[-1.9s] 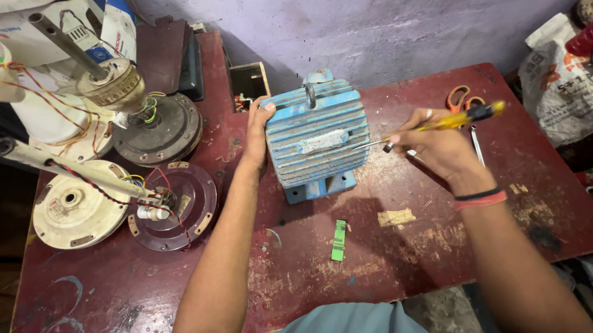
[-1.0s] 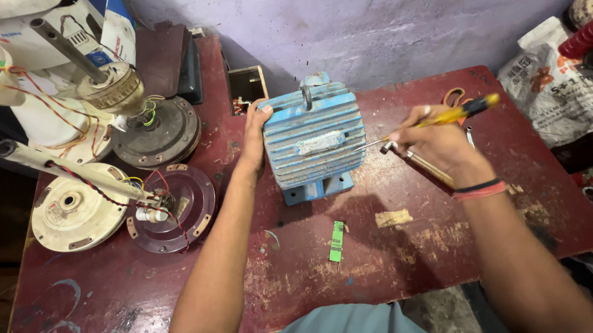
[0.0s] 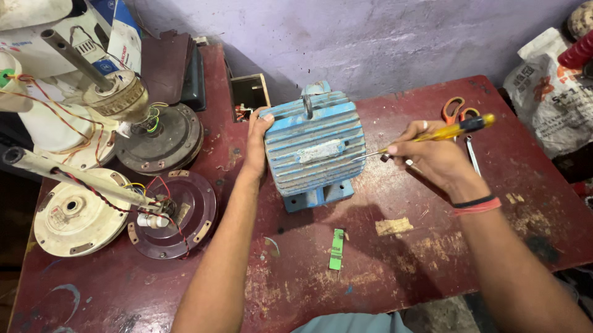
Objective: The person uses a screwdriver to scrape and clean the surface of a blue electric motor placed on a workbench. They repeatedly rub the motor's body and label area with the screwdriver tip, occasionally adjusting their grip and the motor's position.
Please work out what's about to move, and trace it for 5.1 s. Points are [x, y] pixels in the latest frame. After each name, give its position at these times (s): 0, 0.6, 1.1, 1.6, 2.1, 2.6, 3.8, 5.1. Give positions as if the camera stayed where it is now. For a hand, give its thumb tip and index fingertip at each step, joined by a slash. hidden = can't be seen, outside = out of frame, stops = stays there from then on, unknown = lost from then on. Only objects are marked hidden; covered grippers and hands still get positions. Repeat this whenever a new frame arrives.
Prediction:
yellow-handled screwdriver: [426, 138] [419, 138] [437, 164] [409, 184] [380, 209] [414, 186] [375, 221] [394, 199]
right hand: [387, 150]/[397, 148] [383, 154]/[391, 152] [397, 160]/[405, 161] [364, 172]/[361, 165] [354, 170]/[357, 173] [360, 164]/[363, 169] [347, 178]/[351, 182] [354, 169]/[357, 175]

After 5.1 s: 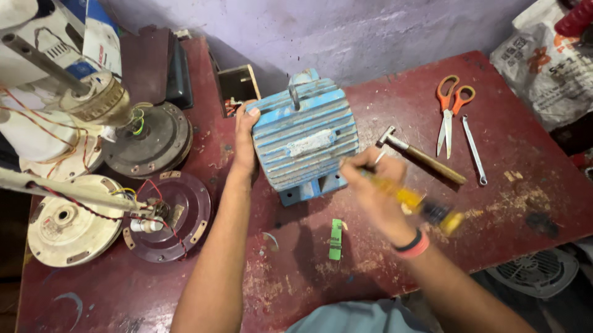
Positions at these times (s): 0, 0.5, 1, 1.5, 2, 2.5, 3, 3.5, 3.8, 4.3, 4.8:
yellow-handled screwdriver: [391, 189] [416, 166] [422, 161] [418, 137] [400, 138] [391, 145] [407, 131] [393, 146] [402, 142] [392, 142] [385, 133]
left hand: [253, 114]/[261, 104] [303, 154]/[287, 118] [319, 164]/[302, 130] [318, 162]/[302, 131] [318, 159]/[299, 128] [317, 157]/[297, 127] [316, 160]/[301, 138] [339, 168]/[343, 149] [333, 167]/[343, 148] [387, 146]/[376, 136] [376, 135]/[363, 147]
right hand: [348, 160]/[352, 166] [359, 158]/[362, 158] [369, 156]/[366, 150] [364, 149]/[363, 149] [353, 148]/[353, 148] [352, 151]/[353, 151] [354, 150]/[356, 152] [351, 156]/[347, 156] [388, 156]/[380, 142] [418, 145]/[404, 135] [405, 140]/[401, 130]

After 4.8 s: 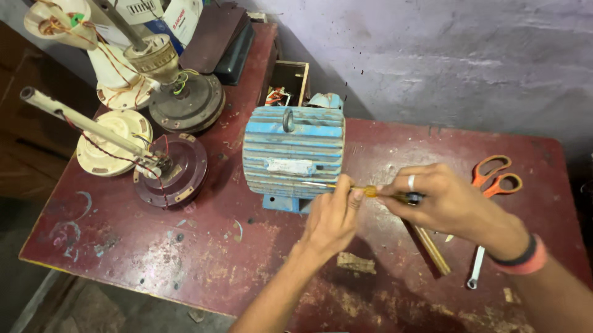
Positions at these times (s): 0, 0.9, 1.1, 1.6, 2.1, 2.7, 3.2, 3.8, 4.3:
yellow-handled screwdriver: [370, 191] [398, 203] [405, 199] [411, 205] [402, 197] [394, 199] [386, 194] [357, 199] [407, 185]
left hand: [361, 189]/[352, 194] [378, 222]/[377, 208] [275, 209]/[278, 208] [257, 197]/[257, 186] [268, 202]/[263, 192] [271, 201]/[257, 208] [260, 203]/[256, 192] [315, 129]/[299, 113] [313, 139]/[296, 113]
right hand: [386, 207]/[386, 196] [409, 217]/[402, 205] [424, 211]/[418, 196] [439, 221]/[434, 202] [423, 208]/[416, 194] [414, 210]/[411, 197] [404, 199]/[415, 181] [334, 202]/[338, 186] [373, 182]/[382, 187]

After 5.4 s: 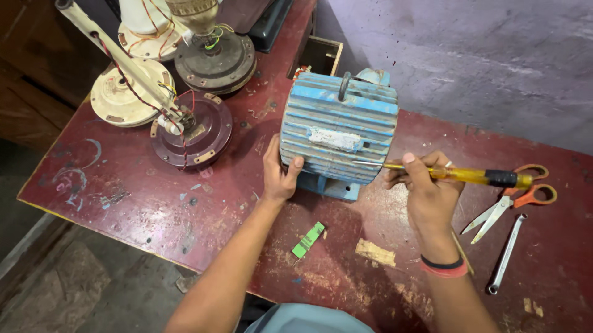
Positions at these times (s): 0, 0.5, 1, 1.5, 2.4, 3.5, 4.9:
yellow-handled screwdriver: [439, 172] [454, 172] [449, 179] [468, 176] [433, 171] [418, 172] [429, 191]
right hand: [416, 156]/[424, 169] [423, 154]/[430, 171] [431, 162]/[438, 176] [432, 158]/[441, 167] [410, 156]/[419, 168] [396, 157]/[401, 167] [396, 178]/[402, 177]

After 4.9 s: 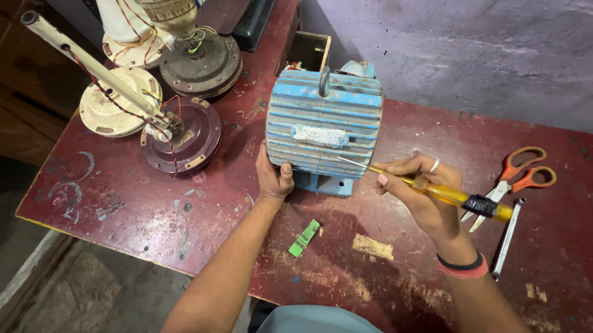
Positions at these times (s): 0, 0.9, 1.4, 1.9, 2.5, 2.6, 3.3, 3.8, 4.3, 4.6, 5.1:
yellow-handled screwdriver: [421, 185] [420, 171] [398, 172] [405, 181] [428, 180] [400, 180] [446, 178] [447, 175] [450, 164] [442, 171] [455, 162]
right hand: [386, 174]/[393, 172] [378, 173]/[384, 169] [368, 171]/[375, 167] [370, 178]/[377, 172] [389, 174]/[399, 173] [367, 177]/[374, 174] [400, 168]/[406, 170] [413, 165]/[417, 168] [410, 155]/[427, 165] [405, 172]/[414, 168] [415, 170]/[422, 168]

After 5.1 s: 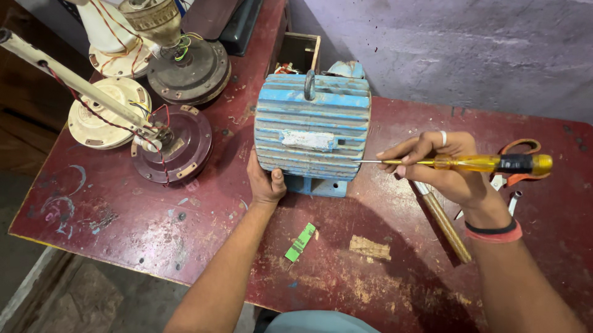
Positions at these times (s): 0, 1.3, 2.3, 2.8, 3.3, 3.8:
yellow-handled screwdriver: [445, 163] [439, 168] [411, 169] [423, 176] [418, 181] [415, 162]
right hand: [405, 171]/[412, 169] [397, 172]/[407, 171] [378, 172]/[390, 173] [374, 175]/[383, 173] [376, 176]/[385, 177] [379, 170]/[388, 169]

